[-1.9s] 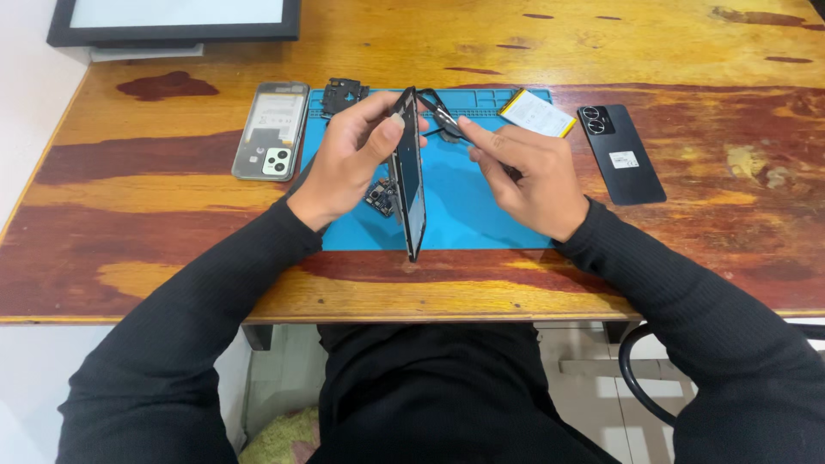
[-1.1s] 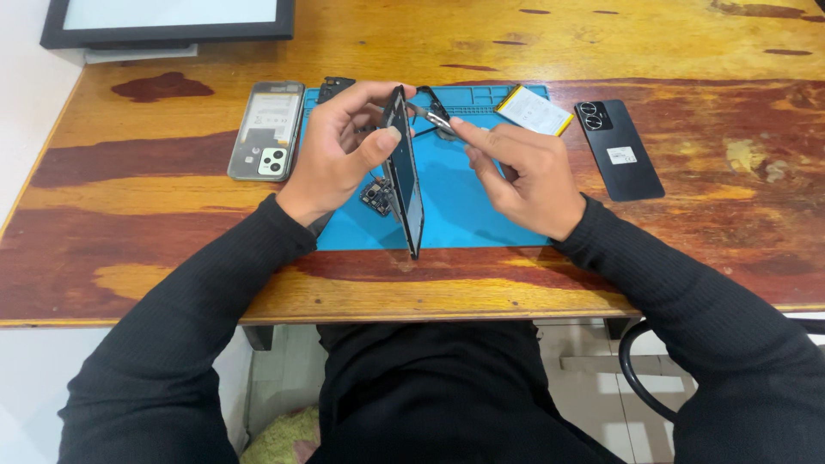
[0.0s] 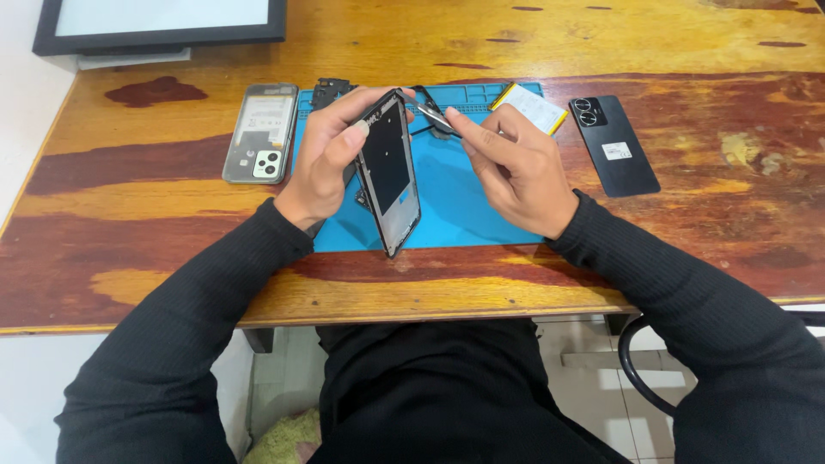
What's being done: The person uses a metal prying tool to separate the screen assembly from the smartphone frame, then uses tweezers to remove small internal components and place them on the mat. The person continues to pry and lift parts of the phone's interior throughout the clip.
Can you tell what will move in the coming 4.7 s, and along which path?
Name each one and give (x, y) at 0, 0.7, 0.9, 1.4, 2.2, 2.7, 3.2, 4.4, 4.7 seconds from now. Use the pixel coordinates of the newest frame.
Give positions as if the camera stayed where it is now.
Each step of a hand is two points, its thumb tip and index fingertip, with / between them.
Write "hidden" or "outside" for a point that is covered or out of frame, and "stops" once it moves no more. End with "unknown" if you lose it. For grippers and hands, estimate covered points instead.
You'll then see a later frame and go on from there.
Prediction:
metal prying tool: (456, 131) (449, 139) (442, 150) (448, 158) (454, 197) (463, 208) (465, 220) (474, 231) (475, 231)
left hand: (360, 132)/(406, 99) (387, 139)/(405, 93) (387, 140)/(401, 89) (398, 153)/(408, 98) (397, 153)/(404, 117) (386, 152)/(397, 124) (389, 168)/(396, 114) (403, 192)/(407, 122) (401, 220)/(402, 140)
right hand: (470, 146)/(449, 110) (468, 161)/(434, 118) (464, 173)/(429, 131) (458, 175)/(430, 129) (457, 199)/(420, 170) (464, 212)/(420, 192) (473, 219)/(421, 205) (473, 225)/(423, 223) (469, 224)/(426, 227)

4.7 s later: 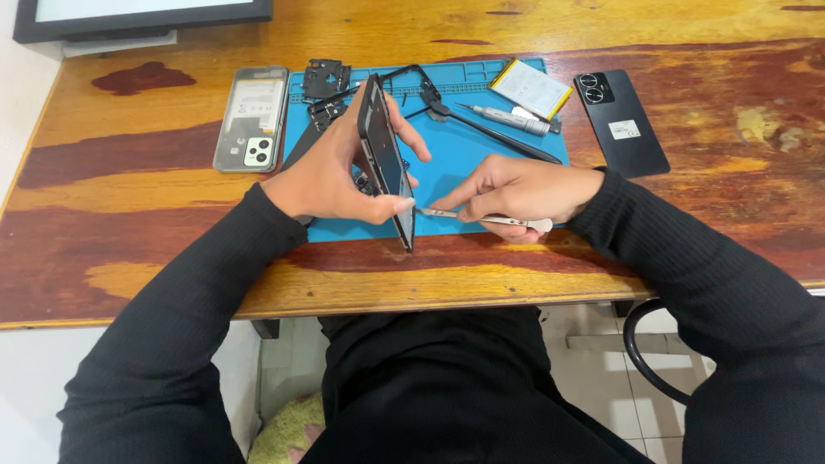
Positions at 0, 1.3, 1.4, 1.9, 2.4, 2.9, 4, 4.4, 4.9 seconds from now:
smartphone frame: (387, 161) (386, 149) (386, 149) (389, 150) (392, 157) (398, 150) stops
metal prying tool: (478, 218) (469, 117) (470, 116) (476, 121) (478, 122) (435, 179) (428, 230) (435, 218) (441, 213)
left hand: (400, 208)/(400, 124) (365, 103)/(431, 141) (367, 104)/(432, 145) (366, 104)/(432, 144) (372, 112)/(432, 148) (371, 115)/(419, 130) (367, 130)/(409, 88) (372, 132)/(412, 95) (378, 128)/(415, 91)
right hand: (472, 211)/(427, 215) (478, 117)/(451, 109) (479, 113)/(452, 108) (481, 109)/(455, 109) (484, 111)/(465, 129) (444, 181)/(428, 192) (425, 237)/(409, 230) (443, 229)/(420, 217) (447, 223)/(433, 212)

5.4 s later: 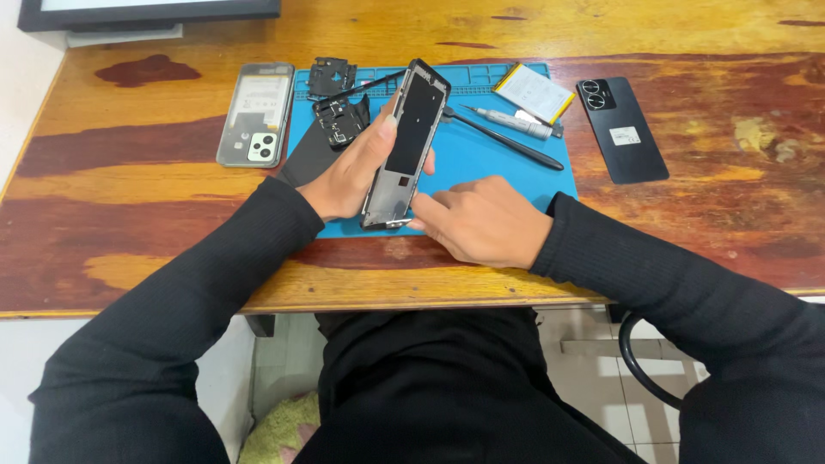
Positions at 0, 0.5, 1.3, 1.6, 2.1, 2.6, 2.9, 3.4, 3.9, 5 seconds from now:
smartphone frame: (406, 144) (409, 143) (421, 158) (423, 156) (425, 159) (419, 161) (416, 158) (415, 158) (417, 157) (418, 153)
metal prying tool: (419, 220) (421, 217) (472, 97) (473, 98) (471, 99) (447, 151) (438, 183) (425, 220) (419, 237) (421, 226)
left hand: (384, 127)/(423, 91) (385, 122)/(424, 170) (402, 147)/(434, 180) (407, 146)/(432, 176) (412, 149)/(433, 174) (402, 156)/(434, 163) (397, 153)/(430, 168) (392, 150)/(428, 168) (397, 146)/(428, 170) (398, 136)/(429, 173)
right hand: (414, 229)/(432, 210) (413, 227)/(435, 209) (469, 106)/(500, 125) (473, 104)/(495, 132) (470, 109)/(501, 138) (445, 158)/(467, 180) (429, 192)/(452, 203) (420, 229)/(444, 234) (416, 248)/(429, 240) (420, 238)/(437, 219)

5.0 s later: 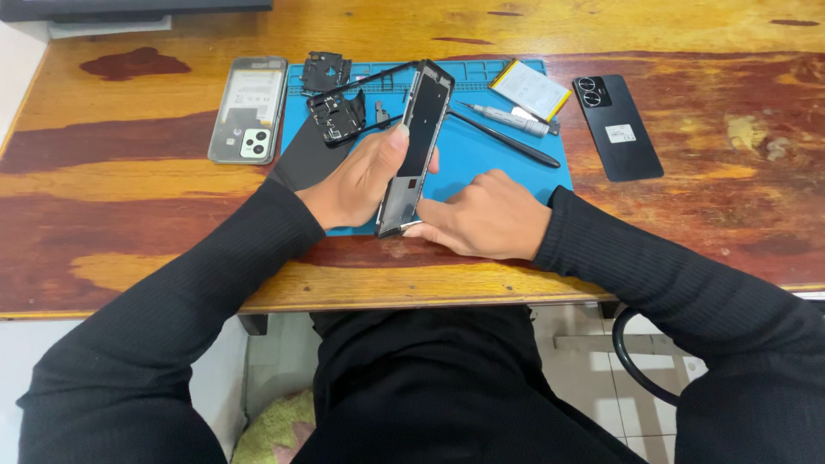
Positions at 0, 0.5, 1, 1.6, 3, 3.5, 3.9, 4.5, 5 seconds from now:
smartphone frame: (416, 148) (419, 151) (429, 160) (425, 153) (416, 150) (417, 152) (417, 156) (428, 161) (432, 162)
metal prying tool: (418, 223) (431, 188) (472, 101) (470, 91) stops
left hand: (396, 131)/(426, 169) (400, 135)/(425, 172) (419, 164)/(439, 166) (417, 150)/(434, 164) (407, 138)/(440, 122) (412, 139)/(438, 127) (415, 145)/(438, 123) (440, 182)/(438, 100) (446, 193)/(435, 98)
right hand: (417, 235)/(433, 215) (431, 201)/(455, 200) (472, 107)/(497, 142) (476, 97)/(501, 146) (470, 101)/(495, 134) (469, 104)/(492, 132) (470, 98)/(486, 133) (471, 93)/(474, 100) (471, 98)/(470, 93)

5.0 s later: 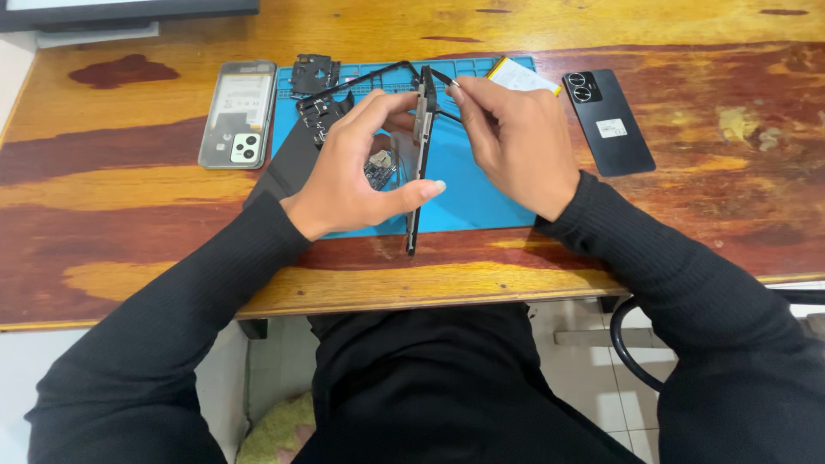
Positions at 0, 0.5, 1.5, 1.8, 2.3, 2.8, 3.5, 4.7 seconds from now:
smartphone frame: (419, 161) (416, 160) (406, 155) (404, 153) (401, 154) (396, 154) (379, 151) (374, 159)
metal prying tool: (458, 86) (449, 109) (433, 148) (432, 169) (427, 195) (423, 209) (466, 178) (434, 194)
left hand: (433, 192)/(420, 97) (433, 190)/(419, 96) (422, 181)/(408, 97) (417, 177)/(405, 98) (417, 172)/(405, 98) (411, 170)/(396, 102) (373, 178)/(407, 99) (319, 128)/(417, 109)
right hand: (456, 96)/(455, 91) (447, 118)/(451, 108) (436, 164)/(445, 158) (441, 186)/(441, 172) (448, 215)/(447, 199) (443, 229)/(443, 208) (444, 194)/(453, 188) (445, 202)/(427, 187)

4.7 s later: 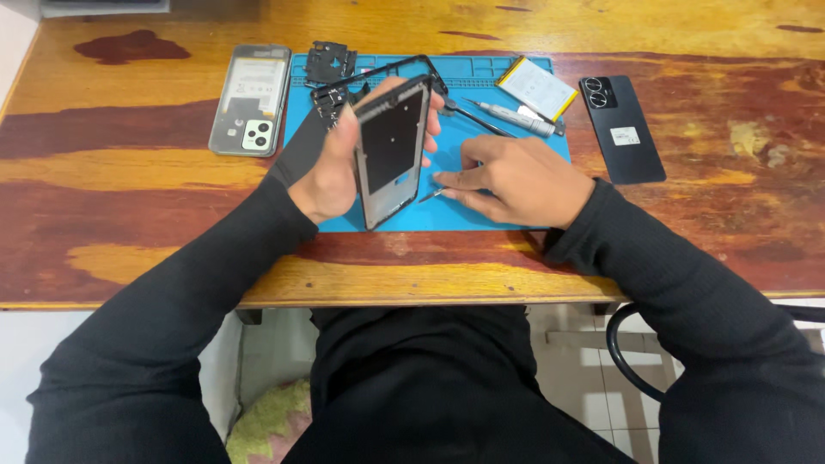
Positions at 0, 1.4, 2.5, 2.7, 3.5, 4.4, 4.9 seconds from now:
smartphone frame: (391, 151) (407, 139) (405, 142) (407, 144) (408, 144) (401, 139) (402, 136)
metal prying tool: (443, 189) (423, 200) (405, 213) (421, 199) (395, 215) (399, 206) (406, 198)
left hand: (340, 115)/(436, 101) (382, 124)/(439, 98) (376, 134)/(438, 108) (379, 139)/(442, 116) (375, 139)/(444, 104) (362, 122)/(434, 91) (361, 118)/(436, 87)
right hand: (455, 199)/(437, 182) (442, 200)/(432, 196) (441, 215)/(419, 203) (444, 199)/(427, 192) (424, 218)/(407, 203) (412, 213)/(417, 210) (408, 206)/(417, 203)

